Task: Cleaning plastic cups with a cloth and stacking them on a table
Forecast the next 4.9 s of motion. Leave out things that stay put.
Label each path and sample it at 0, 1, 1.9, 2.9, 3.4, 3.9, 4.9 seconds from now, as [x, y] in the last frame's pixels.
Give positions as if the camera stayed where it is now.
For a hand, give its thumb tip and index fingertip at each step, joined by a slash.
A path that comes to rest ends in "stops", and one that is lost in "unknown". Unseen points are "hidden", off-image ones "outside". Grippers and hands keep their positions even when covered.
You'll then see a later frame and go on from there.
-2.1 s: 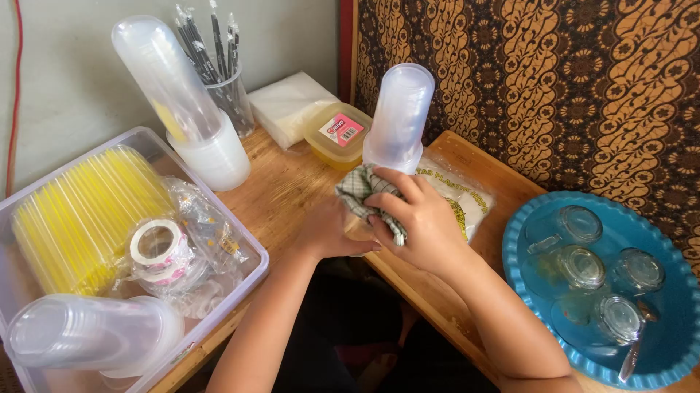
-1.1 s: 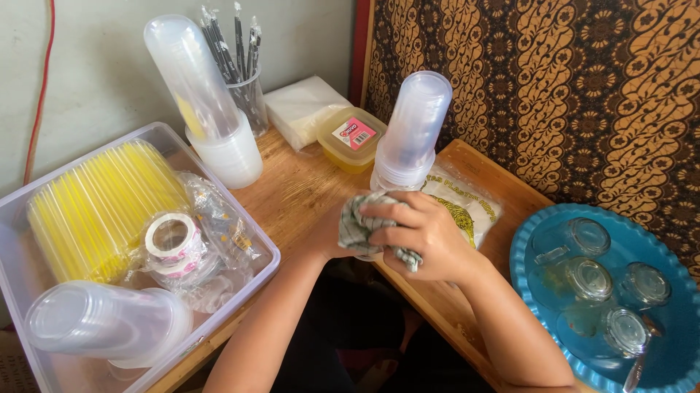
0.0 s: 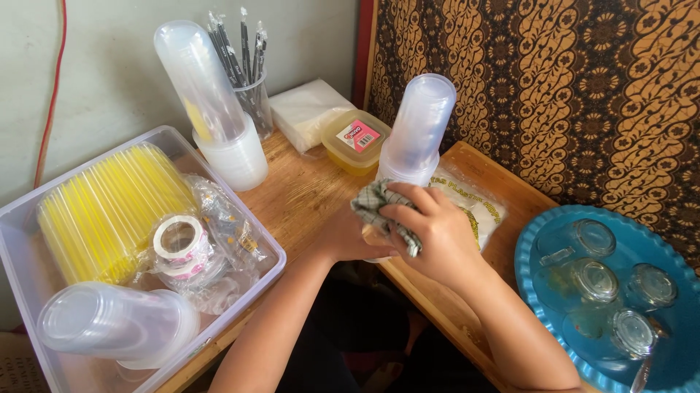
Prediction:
green checkered cloth: [382, 209] [396, 191] [386, 200] [385, 202] [357, 207] [379, 198] [355, 207]
clear plastic cup: [376, 237] [377, 221] [350, 203] [351, 204] [349, 185] [354, 197] [363, 198]
left hand: [399, 258]/[393, 208] [405, 247]/[388, 190] [371, 217]/[356, 172] [349, 203]/[364, 174] [338, 175]/[351, 172] [361, 194]/[368, 168] [360, 197]/[361, 178]
right hand: [394, 228]/[386, 215] [401, 192]/[395, 177] [380, 208]/[382, 184] [384, 207]/[385, 191] [360, 229]/[354, 214] [375, 214]/[376, 197] [362, 229]/[356, 216]

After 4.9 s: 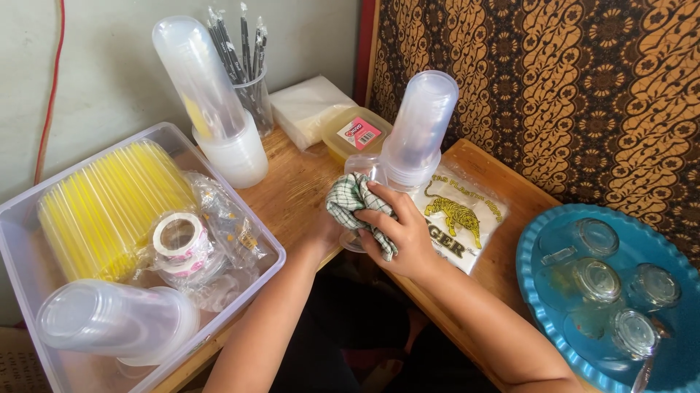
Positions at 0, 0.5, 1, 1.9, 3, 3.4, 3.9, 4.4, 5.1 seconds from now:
green checkered cloth: [354, 206] [385, 189] [383, 191] [385, 194] [388, 199] [379, 206] [371, 225] [359, 259] [358, 253]
clear plastic cup: [363, 196] [356, 205] [354, 200] [354, 203] [349, 207] [343, 208] [351, 257] [375, 157] [428, 62]
left hand: [360, 196]/[362, 177] [361, 194]/[366, 167] [367, 202]/[347, 169] [352, 198]/[358, 167] [326, 195]/[351, 184] [315, 196]/[349, 159] [351, 288]/[337, 207] [397, 186]/[333, 116] [455, 87]/[391, 28]
right hand: [361, 229]/[356, 215] [383, 206]/[386, 187] [376, 211]/[380, 189] [386, 201]/[387, 183] [383, 206]/[376, 190] [386, 191]/[377, 192] [357, 231]/[347, 223] [349, 248]/[339, 225] [350, 247]/[344, 230]

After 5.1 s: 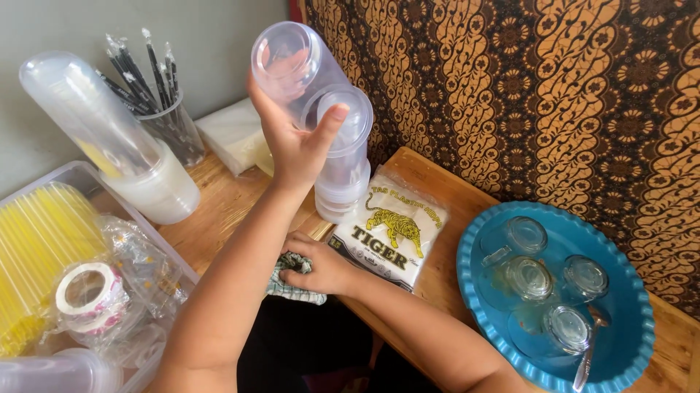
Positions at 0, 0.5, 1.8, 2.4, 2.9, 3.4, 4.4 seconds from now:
green checkered cloth: [293, 279] [297, 278] [274, 274] [275, 273] [274, 275] [275, 276] [281, 272]
clear plastic cup: [311, 85] [342, 119] [342, 130] stops
clear plastic cup: [44, 376] [44, 376] [44, 376] [49, 363] [53, 361] [8, 378] [161, 317]
left hand: [341, 109]/[268, 52] [367, 125]/[318, 79] [210, 313]/[180, 284] outside outside outside [134, 374]/[5, 313]

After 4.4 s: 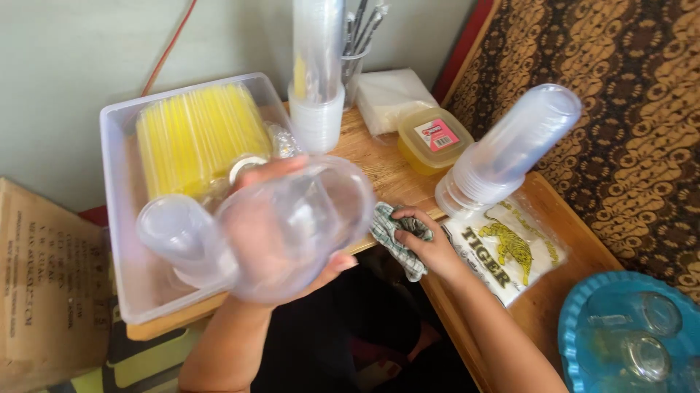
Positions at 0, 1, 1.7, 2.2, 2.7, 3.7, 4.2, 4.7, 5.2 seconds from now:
green checkered cloth: [396, 236] [425, 215] [417, 203] [424, 201] [415, 214] [420, 211] [415, 209] stops
clear plastic cup: [293, 227] [413, 168] [424, 175] [431, 183] [414, 192] stops
left hand: [346, 259]/[286, 169] [404, 165]/[414, 147] [420, 180]/[422, 155] [410, 176]/[429, 163] [401, 175]/[425, 167] [403, 173]/[425, 171] [417, 167]/[414, 151] [400, 162]/[419, 155] [401, 169]/[416, 164]
right hand: [396, 233]/[394, 220] [426, 221]/[455, 203] [406, 241]/[422, 187] [406, 233]/[428, 182] [401, 242]/[413, 184] [402, 236]/[426, 181] [401, 243]/[408, 189] [409, 240]/[418, 184] [410, 220]/[406, 190]

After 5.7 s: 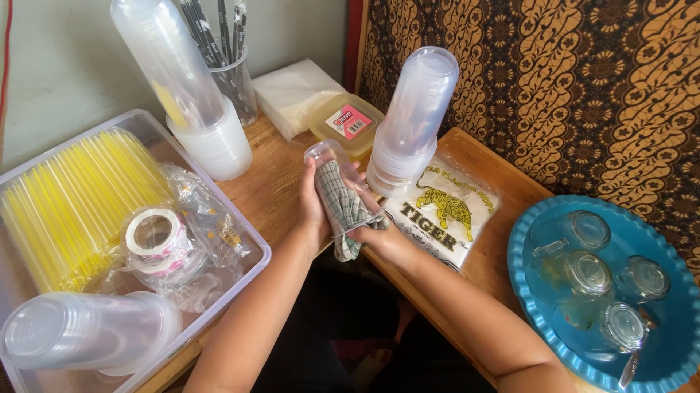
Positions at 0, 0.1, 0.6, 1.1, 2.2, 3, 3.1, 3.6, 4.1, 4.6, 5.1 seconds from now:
left hand: [307, 158]/[331, 152] [312, 158]/[333, 152] [320, 163]/[334, 155] [322, 167]/[338, 160] [307, 164]/[338, 155] [306, 164]/[330, 150] [309, 166]/[344, 158] [321, 163]/[326, 150] [319, 166]/[329, 156] [310, 164]/[332, 157] [320, 159]/[323, 145]
right hand: [338, 232]/[340, 175] [335, 239]/[338, 179] [342, 241]/[329, 190] [333, 246]/[338, 180] [334, 242]/[339, 180] [330, 246]/[335, 186] [337, 237]/[339, 182] [328, 253]/[325, 189] [332, 252]/[328, 188] [349, 231]/[336, 184] [327, 254]/[323, 194]

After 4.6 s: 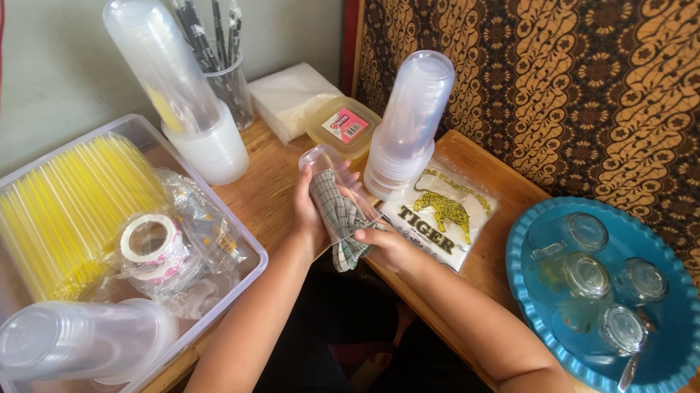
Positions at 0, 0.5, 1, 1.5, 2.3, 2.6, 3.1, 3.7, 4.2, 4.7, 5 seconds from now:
green checkered cloth: [342, 218] [333, 221] [346, 215] [336, 217] [355, 236] [382, 256] [394, 195] [368, 215] [374, 198] [375, 200] [366, 209]
clear plastic cup: [337, 192] [340, 197] [344, 195] [341, 194] [325, 187] [316, 181] [349, 209] [356, 227] [360, 218] [360, 217] [358, 224]
left hand: [308, 169]/[330, 161] [318, 164]/[321, 150] [313, 167]/[343, 161] [321, 166]/[324, 153] [300, 162]/[292, 153] [296, 170]/[257, 157] [385, 233]/[362, 184] [383, 237]/[374, 201] [388, 235]/[378, 201] [392, 233]/[375, 190] [393, 232]/[374, 188]
right hand: [348, 237]/[334, 189] [326, 259]/[321, 200] [335, 236]/[340, 184] [318, 248]/[327, 184] [352, 255]/[334, 214] [389, 266]/[362, 240] [396, 221]/[390, 181] [388, 245]/[369, 229] [381, 230]/[374, 197] [386, 231]/[379, 203] [382, 243]/[366, 219]

